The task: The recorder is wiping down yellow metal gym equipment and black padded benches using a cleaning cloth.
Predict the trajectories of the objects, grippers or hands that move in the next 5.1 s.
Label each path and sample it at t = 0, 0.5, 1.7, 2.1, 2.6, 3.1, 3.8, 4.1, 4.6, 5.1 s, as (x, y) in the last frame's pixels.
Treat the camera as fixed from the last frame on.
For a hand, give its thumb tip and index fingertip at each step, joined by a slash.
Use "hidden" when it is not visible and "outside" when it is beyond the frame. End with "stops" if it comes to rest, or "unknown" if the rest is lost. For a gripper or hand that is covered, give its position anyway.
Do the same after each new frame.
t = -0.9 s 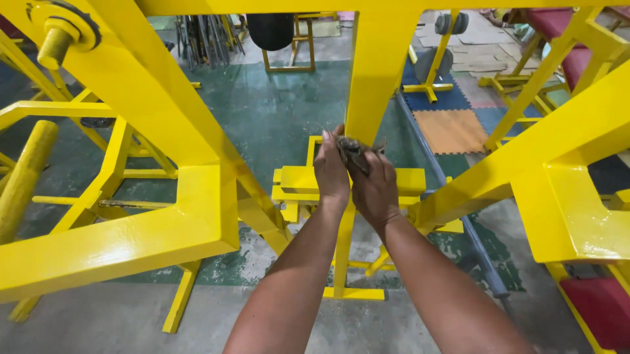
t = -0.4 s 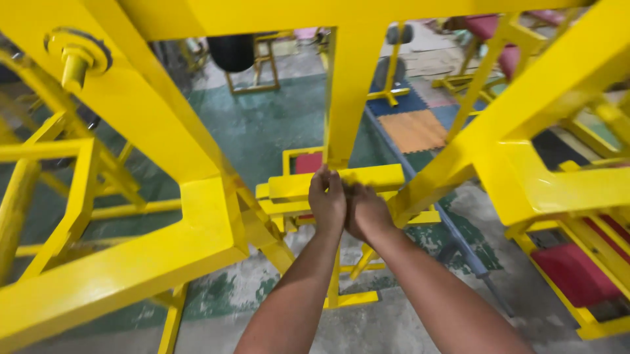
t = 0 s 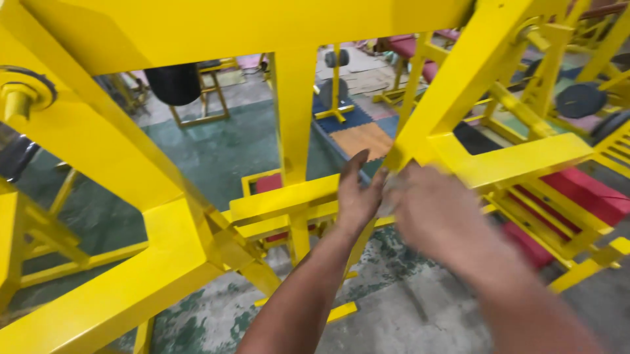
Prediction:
grey cleaning cloth: (391, 191) hidden (365, 172) (352, 241) (412, 123) (445, 146) (463, 137) (527, 113) (528, 134) (561, 106)
left hand: (383, 172)/(366, 153) (424, 168)/(408, 137) (351, 155)/(353, 153) (344, 167)/(350, 169) (413, 192)/(391, 153) (434, 168)/(393, 137) (442, 159)/(415, 133) (449, 162)/(430, 135) (545, 173)/(533, 129) (602, 142)/(565, 113)
right hand: (392, 204)/(403, 205) (506, 45)/(497, 26) (355, 203)/(356, 195) (354, 244)/(355, 246) (443, 145)/(417, 125) (488, 155)/(452, 150) (493, 156)/(468, 146) (549, 134)/(530, 118) (550, 159)/(532, 140) (586, 127)/(568, 106)

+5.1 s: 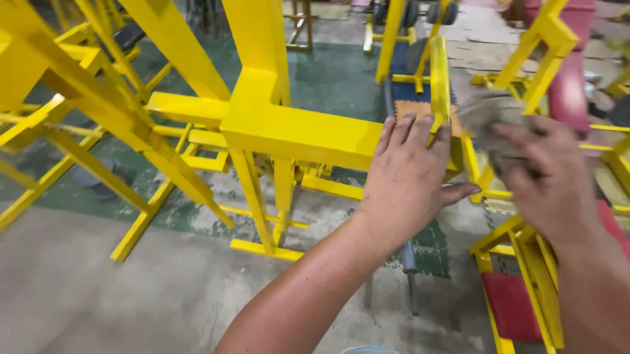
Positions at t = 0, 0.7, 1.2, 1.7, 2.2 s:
grey cleaning cloth: (495, 125) (424, 90) (325, 136) (404, 94) (422, 66)
left hand: (472, 187)/(441, 125) (494, 199)/(468, 157) (482, 202)/(467, 188) (431, 170)/(417, 152) (427, 118)/(413, 104)
right hand: (517, 169)/(501, 128) (452, 106)/(426, 86) (370, 132)/(332, 137) (419, 87)/(393, 108) (420, 82)/(415, 61)

